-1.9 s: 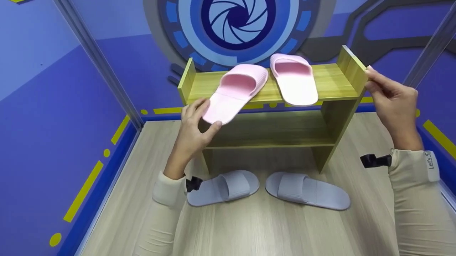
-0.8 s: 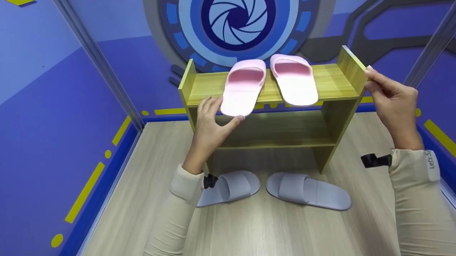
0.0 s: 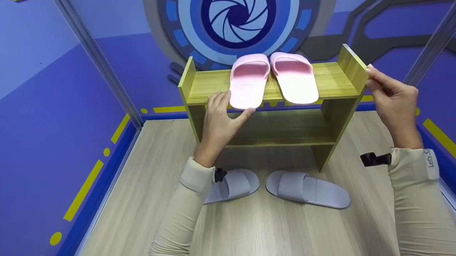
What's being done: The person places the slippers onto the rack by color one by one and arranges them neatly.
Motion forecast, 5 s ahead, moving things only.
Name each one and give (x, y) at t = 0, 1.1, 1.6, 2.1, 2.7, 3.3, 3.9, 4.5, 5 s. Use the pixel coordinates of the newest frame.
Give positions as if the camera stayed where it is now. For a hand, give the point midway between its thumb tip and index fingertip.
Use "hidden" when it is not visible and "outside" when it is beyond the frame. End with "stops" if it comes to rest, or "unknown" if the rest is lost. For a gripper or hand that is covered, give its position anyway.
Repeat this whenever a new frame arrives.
left hand: (245, 103) (246, 103) (242, 116) (232, 135) (223, 155) (216, 175) (210, 188) (208, 195) (207, 196)

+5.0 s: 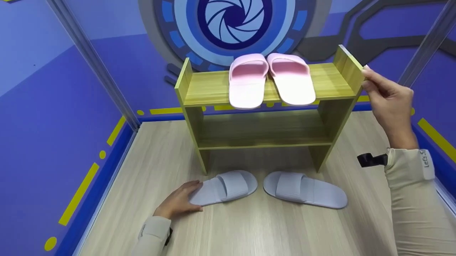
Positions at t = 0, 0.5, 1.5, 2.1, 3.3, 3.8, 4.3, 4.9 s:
gray slipper: (222, 188) (221, 188) (221, 183) (226, 183) (240, 171) (244, 159) (246, 146) (245, 133)
left hand: (205, 198) (204, 198) (203, 193) (207, 192) (218, 183) (222, 176) (227, 165) (230, 152)

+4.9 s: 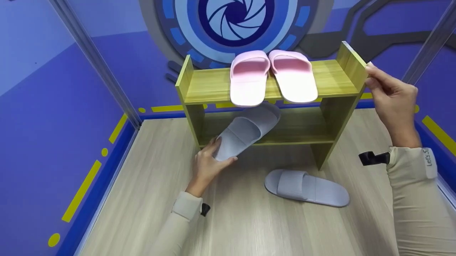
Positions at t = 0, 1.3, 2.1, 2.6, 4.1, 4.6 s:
left hand: (231, 150) (231, 145) (233, 149) (234, 151) (246, 153) (250, 153)

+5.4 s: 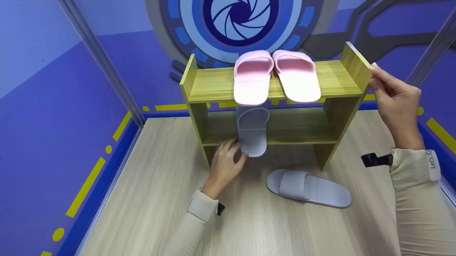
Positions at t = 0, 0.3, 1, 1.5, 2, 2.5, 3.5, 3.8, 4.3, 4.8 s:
left hand: (247, 150) (238, 142) (198, 116) (183, 95) (188, 83) (191, 84) stops
right hand: (372, 77) (373, 77) (373, 102) (348, 148) (332, 179) (328, 190) (330, 195) stops

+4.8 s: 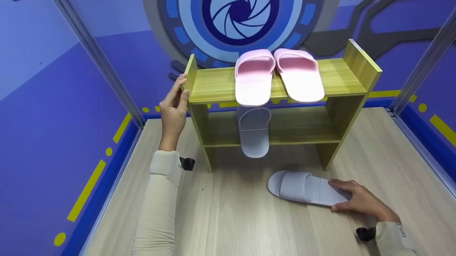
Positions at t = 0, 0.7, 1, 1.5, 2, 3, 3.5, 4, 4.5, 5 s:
gray slipper: (310, 188) (312, 187) (313, 184) (315, 179) (320, 172) (312, 156) (304, 143) (297, 134) (298, 128) (300, 124)
right hand: (332, 196) (337, 195) (338, 193) (341, 188) (347, 180) (340, 170) (330, 163) (320, 156) (314, 148) (312, 143)

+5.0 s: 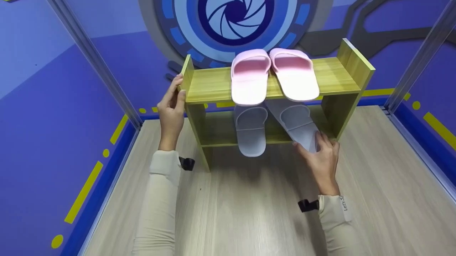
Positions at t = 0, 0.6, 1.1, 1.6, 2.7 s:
gray slipper: (296, 123) (293, 122) (292, 124) (291, 125) (285, 125)
right hand: (308, 141) (303, 139) (301, 141) (304, 142) (295, 145)

